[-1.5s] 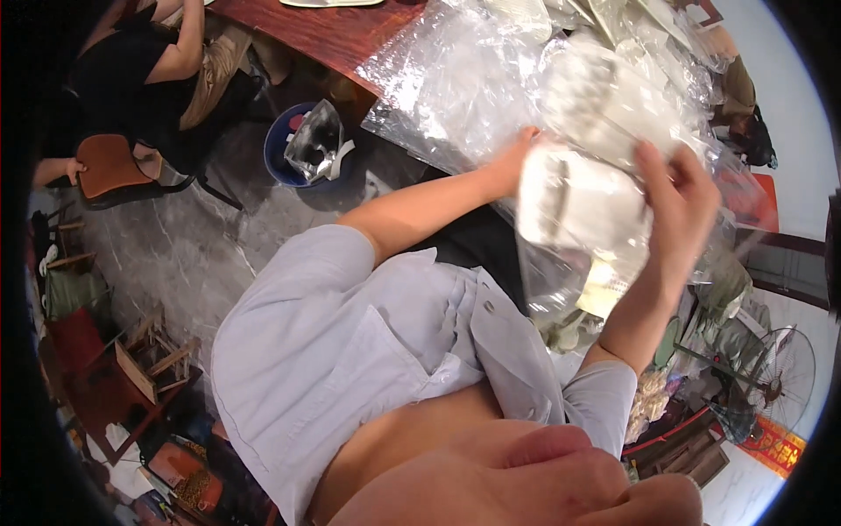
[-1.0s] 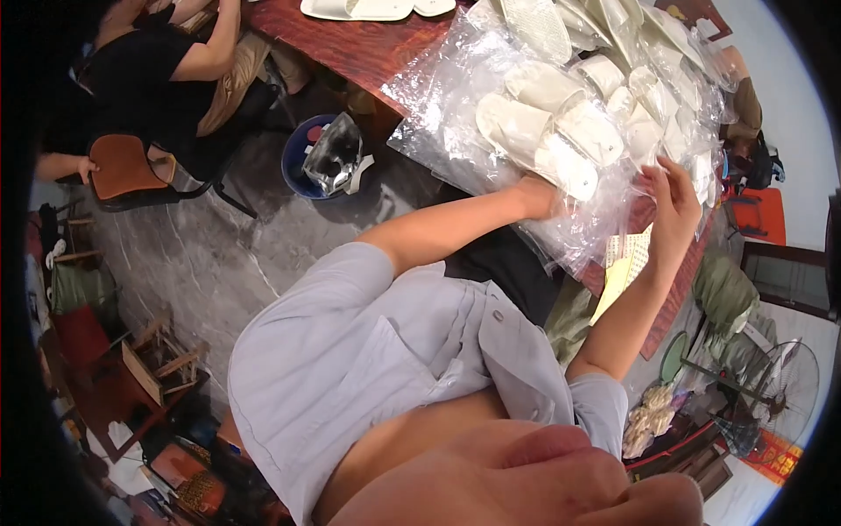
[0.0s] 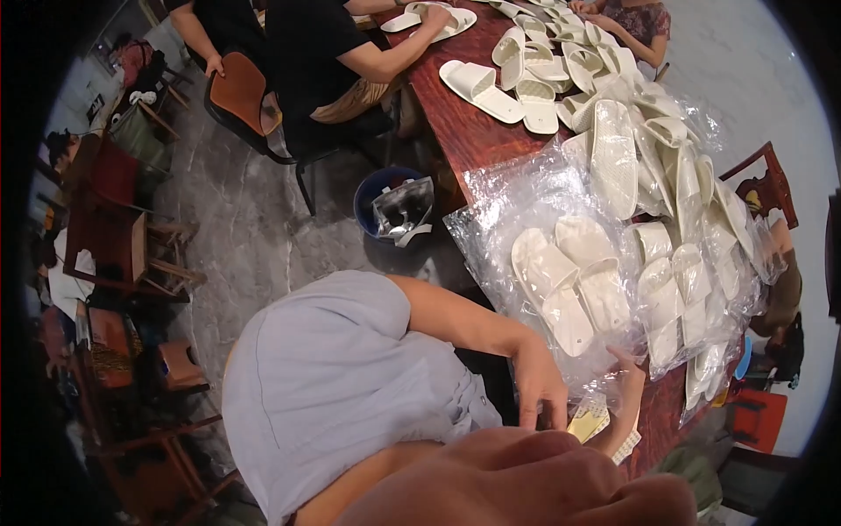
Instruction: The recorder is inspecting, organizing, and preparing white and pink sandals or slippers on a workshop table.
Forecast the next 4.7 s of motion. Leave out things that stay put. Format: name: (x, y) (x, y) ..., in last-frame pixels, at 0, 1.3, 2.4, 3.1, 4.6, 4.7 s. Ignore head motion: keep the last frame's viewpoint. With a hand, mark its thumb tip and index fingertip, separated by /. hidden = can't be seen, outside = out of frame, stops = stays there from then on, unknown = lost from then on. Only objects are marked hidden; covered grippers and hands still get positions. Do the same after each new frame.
left hand: (521, 440)/(560, 458) (548, 282)/(574, 273) (539, 235)/(554, 223) (521, 221)/(542, 211) (531, 218)/(526, 214) (531, 216)/(527, 213)
right hand: (601, 373)/(611, 350) (583, 429)/(614, 431) (590, 357)/(615, 352) (618, 371)/(632, 367) (677, 350)/(655, 361) (682, 353)/(658, 362)

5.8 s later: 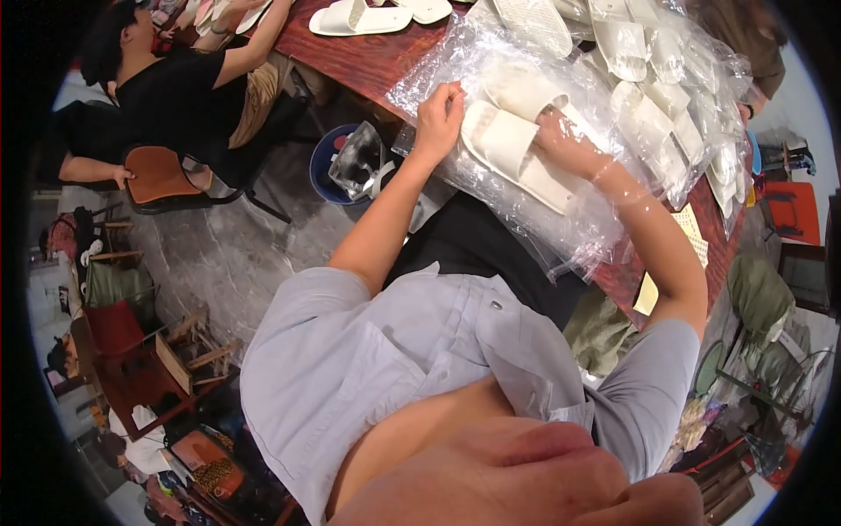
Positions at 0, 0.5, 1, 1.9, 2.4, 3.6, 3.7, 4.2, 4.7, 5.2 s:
pair of white slippers: (528, 135) (599, 192) (595, 196) (698, 287) (367, 193) (576, 177) (575, 178) (576, 187) stops
clear plastic slipper bag: (541, 147) (538, 159) (563, 181) (551, 183) (504, 143) stops
left hand: (462, 97)/(459, 96) (460, 96)/(454, 93) (570, 184)/(604, 143) (548, 214)/(572, 173) (543, 210)/(567, 170) (525, 191)/(542, 159) (538, 181)/(555, 150) (574, 178)/(607, 150) (585, 189)/(610, 151) (590, 185)/(613, 150)
right hand: (533, 148)/(525, 134) (601, 208)/(598, 199) (598, 205)/(591, 193) (677, 291)/(682, 270) (373, 195)/(367, 185) (574, 181)/(574, 174) (581, 191)/(577, 175) (596, 242)/(600, 235) (590, 248)/(596, 245) (591, 249)/(599, 245)

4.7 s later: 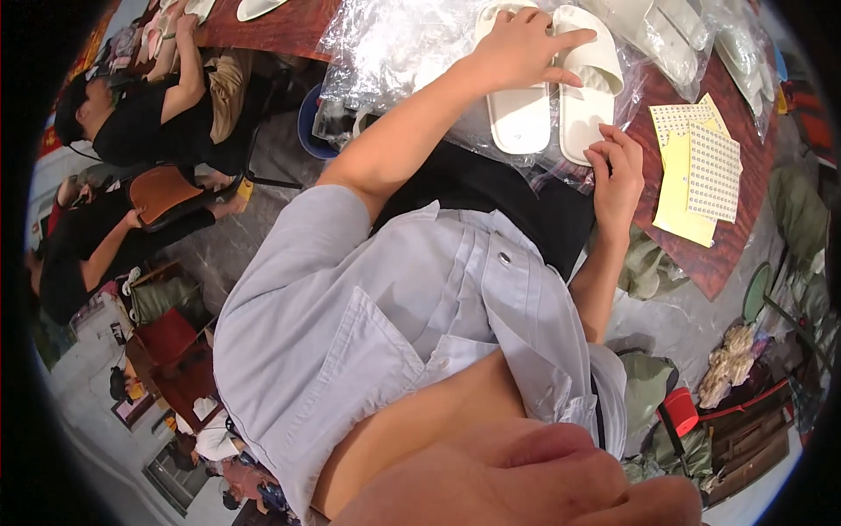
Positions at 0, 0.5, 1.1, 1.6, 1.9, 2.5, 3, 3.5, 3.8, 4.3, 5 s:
pair of white slippers: (552, 82) (552, 82) (552, 82) (552, 82) (552, 82) (551, 72) (586, 75) (609, 83) (519, 2) outside outside
left hand: (570, 86)/(590, 36) (574, 79)/(591, 34) (574, 80)/(593, 35) (574, 80)/(592, 35) (577, 67)/(587, 32) (535, 27)/outside (523, 26)/(524, 0) (580, 102)/(579, 48) (586, 117)/(598, 69) (590, 111)/(599, 67) (567, 119)/(580, 75)
right hand: (592, 153)/(597, 149) (594, 154)/(601, 149) (602, 157)/(609, 156) (593, 146)/(605, 136) (592, 146)/(607, 135) (538, 105)/(540, 71) (588, 97)/(616, 78) (615, 99)/(643, 88) (645, 73)/(669, 72) outside (544, 23)/outside

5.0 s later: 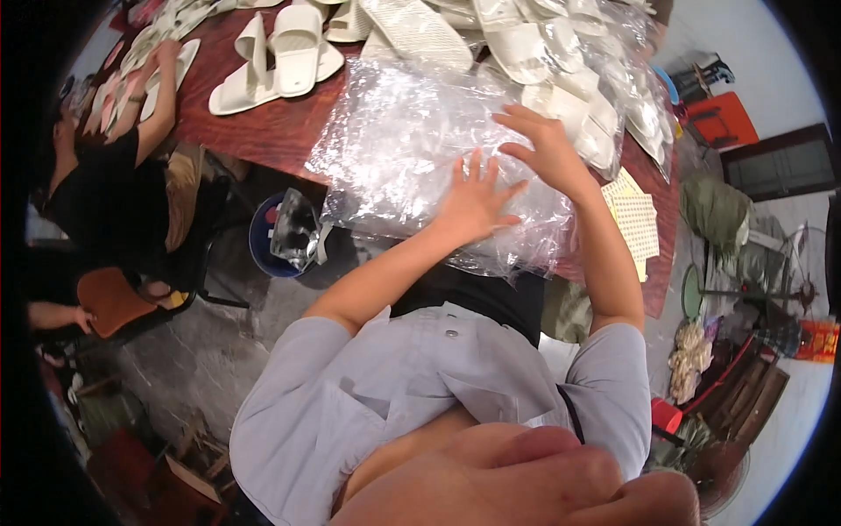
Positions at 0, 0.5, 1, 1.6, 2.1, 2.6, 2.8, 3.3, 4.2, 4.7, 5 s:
pair of white slippers: (574, 118) (574, 118) (555, 113) (628, 122) (527, 181) (460, 179) (464, 172) (461, 198) (466, 206) (483, 210) (475, 217)
clear plastic slipper bag: (580, 124) (580, 124) (562, 116) (634, 121) (545, 185) (479, 181) (481, 175) (478, 198) (494, 212) (503, 215) (493, 220)
left hand: (518, 225)/(524, 185) (515, 226)/(524, 188) (511, 221)/(522, 184) (512, 220)/(522, 184) (516, 218)/(524, 178) (527, 225)/(524, 194) (535, 243)/(540, 206) (530, 339)/(568, 320) (390, 153)/(389, 135) (404, 118)/(413, 102) (404, 125)/(404, 115)
right hand: (505, 150)/(498, 118) (598, 144)/(607, 124) (567, 110)/(572, 101) (675, 108)/(677, 102) (618, 137)/(618, 130) (567, 169)/(561, 154) (562, 181)/(559, 157) (561, 175)/(559, 157) (574, 246)/(574, 230) (556, 240)/(550, 222) (536, 233)/(522, 210)

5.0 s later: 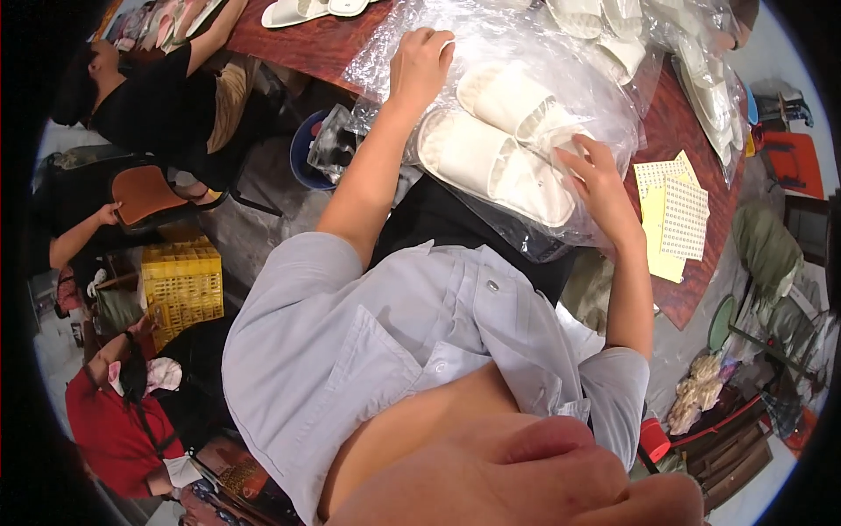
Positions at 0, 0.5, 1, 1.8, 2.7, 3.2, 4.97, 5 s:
pair of white slippers: (506, 142) (507, 140) (501, 117) (507, 121) (524, 125) (591, 159) (588, 120) (588, 126)
clear plastic slipper bag: (519, 142) (521, 144) (519, 126) (530, 132) (536, 135) (513, 125) (488, 102) (488, 102)
left hand: (452, 44)/(453, 35) (472, 63)/(462, 67) (465, 25)/(463, 31) (451, 34)/(450, 39) (458, 35)/(454, 40) (465, 44)/(454, 32) (546, 145)/(555, 107) (542, 147)/(553, 109)
right hand: (573, 182)/(561, 151) (583, 157)/(581, 143) (633, 138)/(618, 147) (610, 193)/(623, 155) (515, 136)/(515, 131) (589, 169)/(588, 159) (580, 122)/(588, 115) (583, 124)/(592, 118)

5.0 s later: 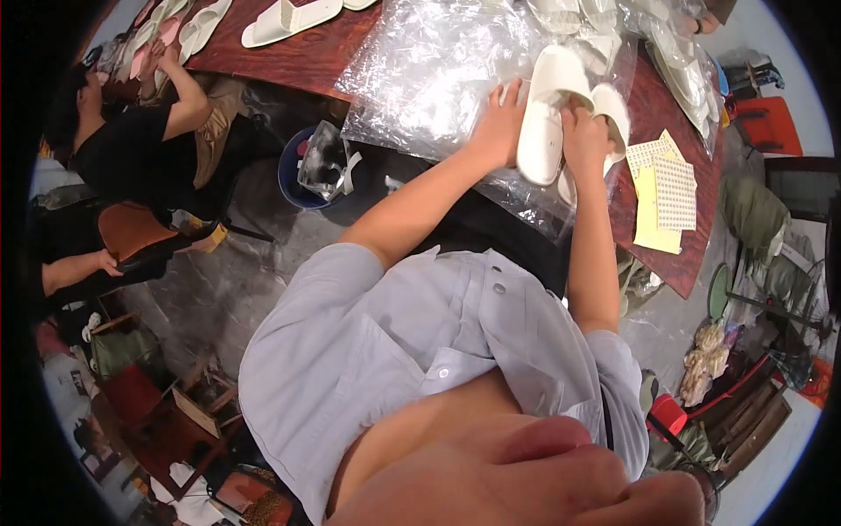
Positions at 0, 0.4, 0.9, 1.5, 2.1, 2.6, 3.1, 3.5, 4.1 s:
left hand: (530, 144)/(536, 105) (516, 99)/(517, 75) (525, 117)/(528, 78) (503, 112)/(508, 75) (507, 108)/(507, 72) (507, 108)/(508, 71) (508, 109)/(510, 72) (506, 109)/(507, 71) (509, 116)/(512, 77)
right hand: (567, 117)/(574, 110) (566, 126)/(563, 115) (542, 152)/(548, 146) (516, 145)/(527, 142) (520, 140)/(528, 142) (524, 144)/(528, 139) (522, 139)/(531, 139) (519, 140)/(529, 138) (521, 146)/(531, 144)

